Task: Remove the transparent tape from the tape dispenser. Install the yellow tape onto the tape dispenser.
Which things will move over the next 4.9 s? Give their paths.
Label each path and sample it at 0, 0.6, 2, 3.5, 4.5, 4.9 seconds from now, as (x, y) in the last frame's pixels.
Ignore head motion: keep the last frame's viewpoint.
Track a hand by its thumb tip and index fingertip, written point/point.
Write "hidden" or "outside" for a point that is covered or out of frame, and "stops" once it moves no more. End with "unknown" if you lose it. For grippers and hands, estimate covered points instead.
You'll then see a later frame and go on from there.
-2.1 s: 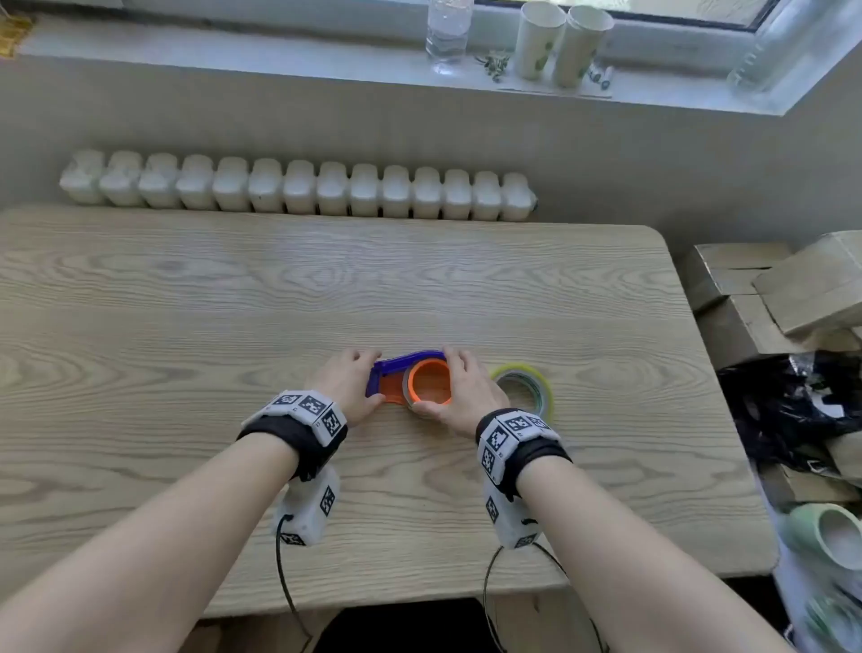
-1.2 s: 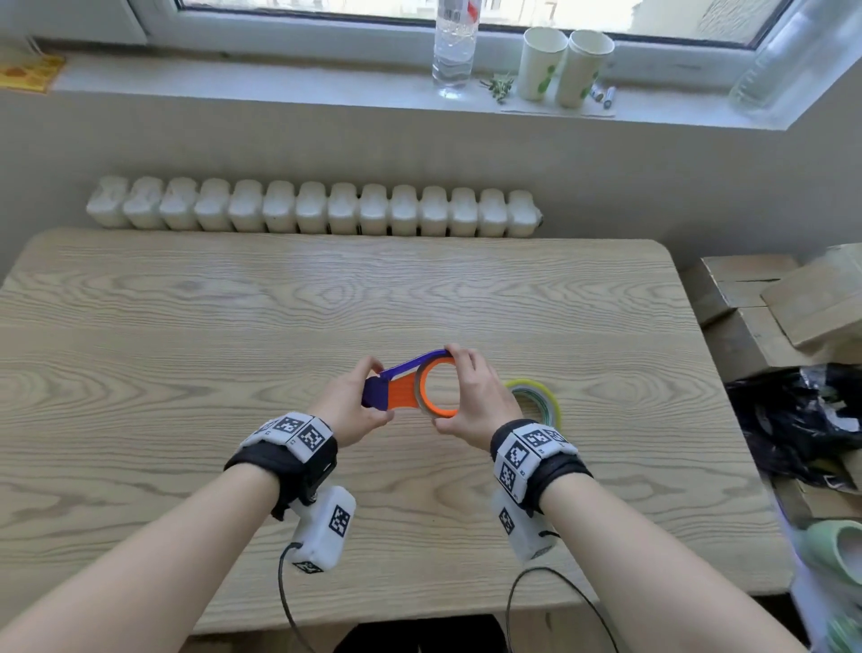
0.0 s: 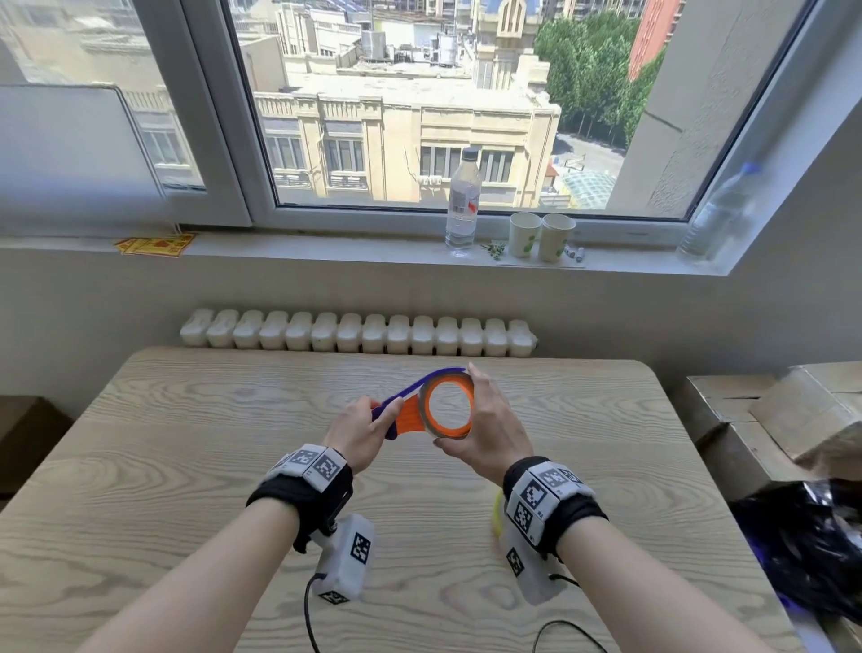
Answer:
orange and blue tape dispenser: (426, 405) (413, 406) (360, 466) (431, 439) (434, 398) (436, 402)
thin transparent tape roll: (448, 404) (438, 406) (425, 540) (429, 551) stops
yellow tape roll: (501, 512) (501, 512) (501, 512) (533, 424) (466, 395) (463, 397)
left hand: (402, 395)/(391, 432) (386, 386)/(381, 407) (332, 453)/(328, 466) (400, 422)/(400, 433) (410, 375)/(411, 370) (410, 376)/(414, 372)
right hand: (435, 439)/(470, 364) (426, 439)/(454, 368) (417, 574)/(438, 501) (512, 465)/(536, 399) (453, 440)/(465, 355) (450, 443)/(463, 359)

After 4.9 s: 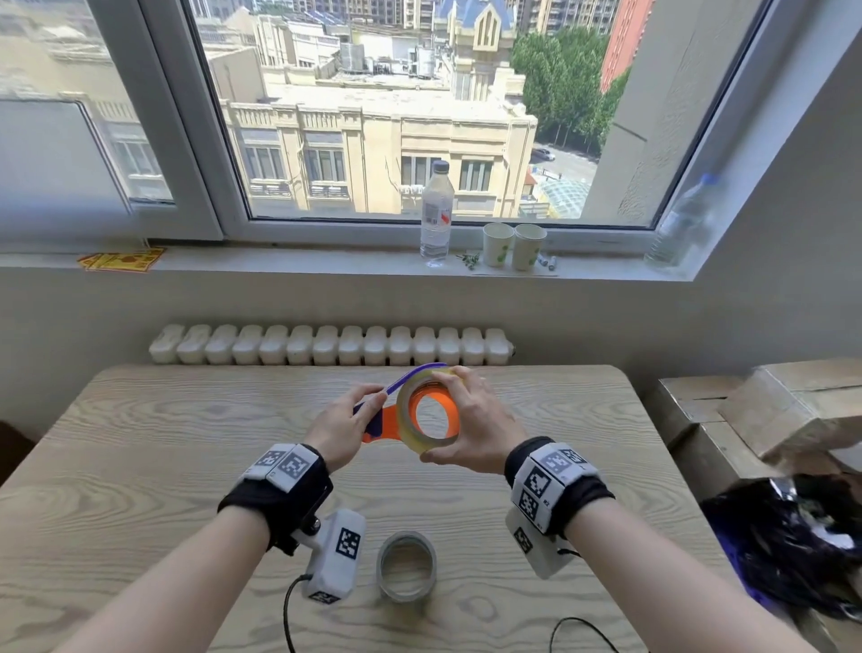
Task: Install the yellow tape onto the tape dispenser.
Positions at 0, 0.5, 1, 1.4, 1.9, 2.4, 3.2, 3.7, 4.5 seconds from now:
orange and blue tape dispenser: (408, 415) (415, 409) (411, 411) (416, 400) (429, 371) (426, 362) (424, 373) (425, 375) (433, 390)
yellow tape roll: (430, 411) (436, 410) (432, 420) (431, 418) (435, 411) (423, 402) (418, 415) (418, 420) (411, 423)
left hand: (381, 389)/(386, 385) (381, 384)/(396, 391) (379, 376)/(391, 389) (382, 356)/(386, 371) (419, 403)/(431, 415) (421, 389)/(439, 393) (423, 411)/(429, 397) (427, 416)/(429, 400) (417, 409)/(419, 404)
right hand: (423, 456)/(434, 371) (428, 457)/(446, 371) (425, 471)/(441, 357) (420, 455)/(449, 360) (419, 414)/(457, 366) (410, 407)/(443, 364) (422, 413)/(422, 374) (439, 388)/(434, 379) (430, 387)/(435, 391)

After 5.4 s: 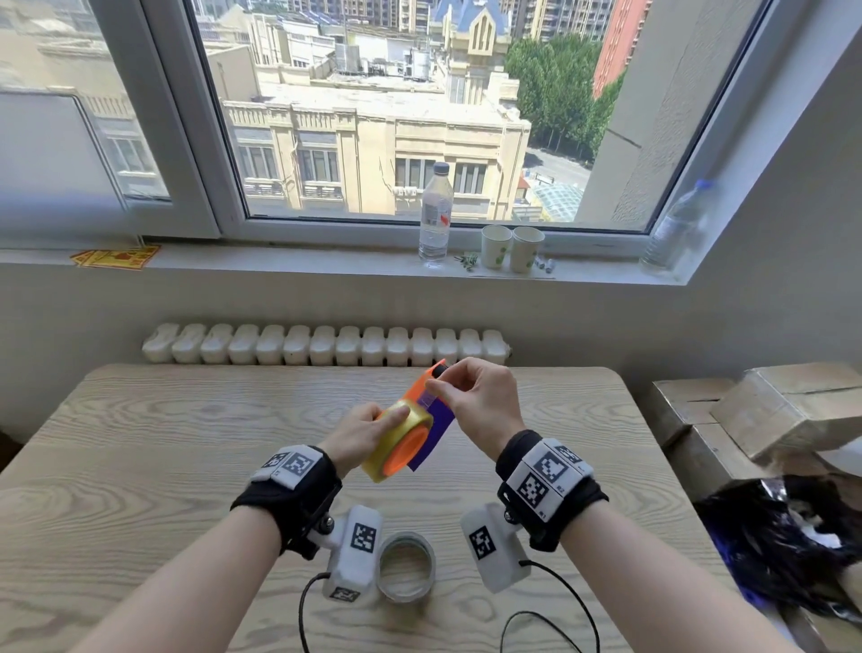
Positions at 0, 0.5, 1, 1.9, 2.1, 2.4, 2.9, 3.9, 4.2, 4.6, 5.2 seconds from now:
orange and blue tape dispenser: (419, 421) (421, 418) (420, 413) (420, 403) (424, 408) (423, 404) (422, 404) (425, 379) (430, 377) (437, 376) (442, 379)
yellow tape roll: (397, 440) (396, 439) (394, 428) (390, 422) (393, 426) (394, 421) (391, 423) (397, 405) (404, 402) (413, 402) (424, 404)
left hand: (407, 408)/(399, 429) (405, 406)/(391, 426) (399, 407)/(390, 416) (410, 403)/(388, 417) (409, 404)/(393, 418) (409, 406)/(404, 408) (404, 410)/(398, 412) (400, 390)/(411, 384) (413, 394)/(417, 382) (421, 397)/(415, 378) (434, 405)/(421, 351)
right hand: (427, 381)/(436, 385) (444, 369)/(453, 377) (448, 361)/(459, 373) (471, 366)/(479, 377) (472, 367)/(482, 377) (472, 369)/(479, 380) (480, 361)/(485, 371) (432, 420)/(435, 393) (437, 416)/(430, 392) (431, 411)/(432, 394) (442, 409)/(440, 398)

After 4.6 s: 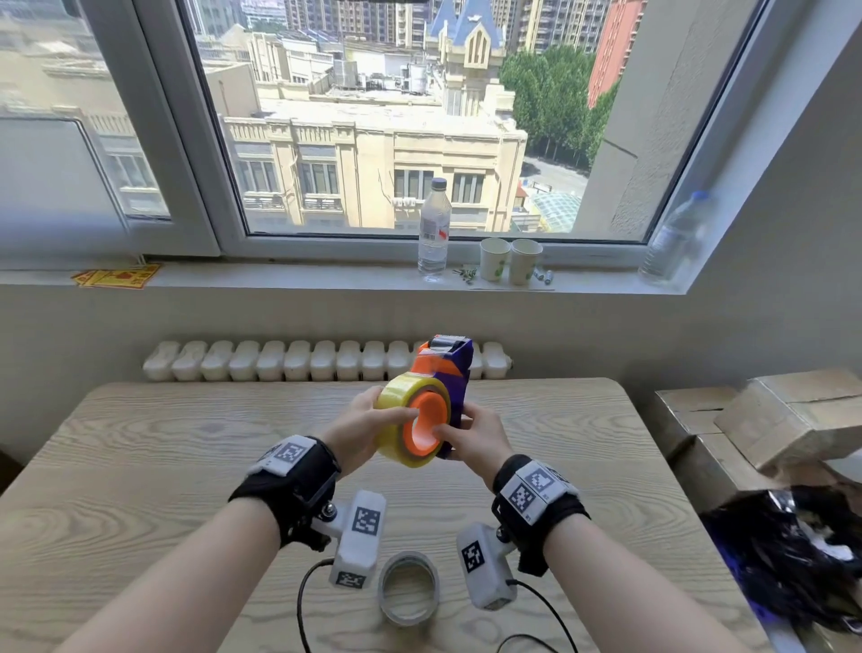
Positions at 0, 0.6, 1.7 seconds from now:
orange and blue tape dispenser: (438, 393) (442, 397) (436, 467)
yellow tape roll: (414, 420) (425, 422) (431, 485)
left hand: (421, 416)/(415, 395) (435, 424)/(421, 369) (414, 485)/(415, 481)
right hand: (432, 429)/(433, 412) (443, 426)/(440, 415) (445, 482)/(451, 480)

